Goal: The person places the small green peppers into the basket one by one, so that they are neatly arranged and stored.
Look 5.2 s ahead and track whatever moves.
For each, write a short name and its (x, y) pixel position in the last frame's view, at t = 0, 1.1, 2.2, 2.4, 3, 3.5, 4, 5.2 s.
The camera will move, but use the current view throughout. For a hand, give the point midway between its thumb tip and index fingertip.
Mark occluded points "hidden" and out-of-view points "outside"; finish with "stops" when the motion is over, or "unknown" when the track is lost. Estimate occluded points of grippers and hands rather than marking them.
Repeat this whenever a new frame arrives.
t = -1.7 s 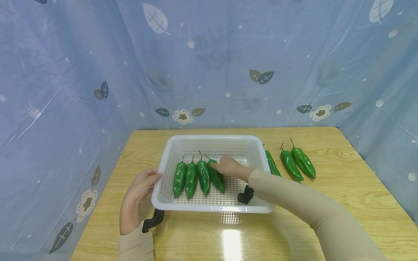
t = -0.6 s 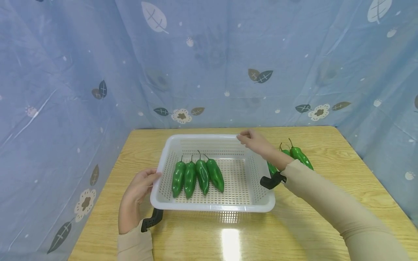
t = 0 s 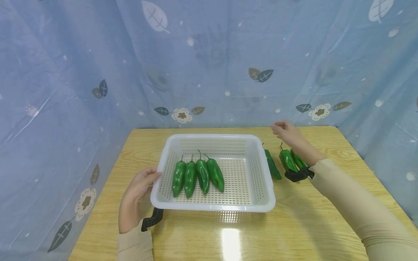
plump green pepper: (300, 162) (300, 162) (303, 157) (303, 158) (304, 157) (305, 152) (296, 145) (271, 130)

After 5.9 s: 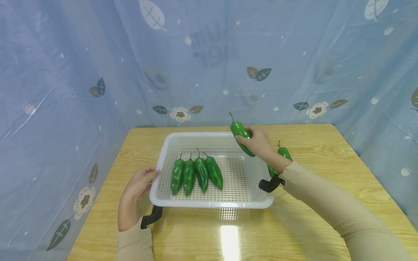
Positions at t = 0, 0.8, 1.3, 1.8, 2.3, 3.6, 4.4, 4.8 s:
plump green pepper: (242, 138) (229, 154) (228, 161) (227, 167) (226, 169) (224, 173) stops
right hand: (241, 132) (228, 151) (227, 161) (225, 168) (226, 169) (222, 172) (232, 147) (254, 128)

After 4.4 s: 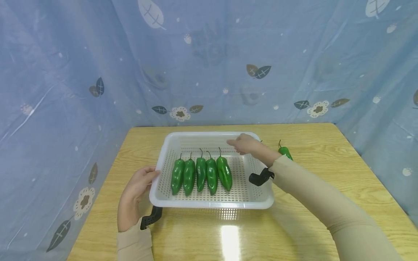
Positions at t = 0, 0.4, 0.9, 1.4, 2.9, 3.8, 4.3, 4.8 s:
curved green pepper: (286, 154) (286, 154) (286, 154) (286, 154) (287, 157) (287, 146) (280, 137) (259, 135)
right hand: (233, 146) (255, 127) (284, 134) (290, 149) (288, 155) (286, 141) (279, 132) (257, 133)

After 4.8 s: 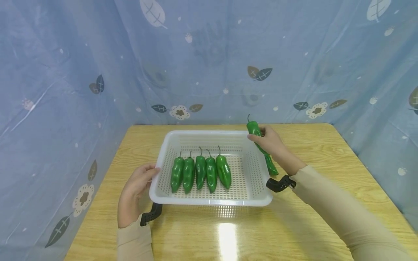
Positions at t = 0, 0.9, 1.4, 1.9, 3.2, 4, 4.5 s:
curved green pepper: (257, 136) (237, 155) (237, 163) (235, 169) (234, 172) stops
right hand: (256, 132) (234, 155) (237, 158) (236, 162) (231, 168) (237, 151) (260, 128)

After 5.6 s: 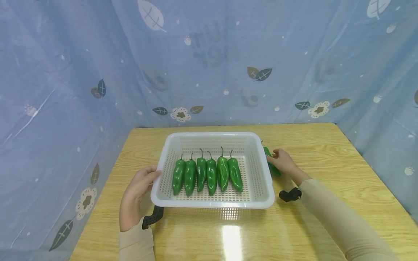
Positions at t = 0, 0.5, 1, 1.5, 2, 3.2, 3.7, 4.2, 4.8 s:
dark green pepper: (271, 162) (270, 160) (271, 160) (272, 158) (277, 151) (244, 150) (240, 161) (243, 169) (243, 175)
right hand: (271, 154) (269, 155) (268, 155) (272, 153) (277, 145) (246, 149) (241, 164) (244, 171) (243, 171)

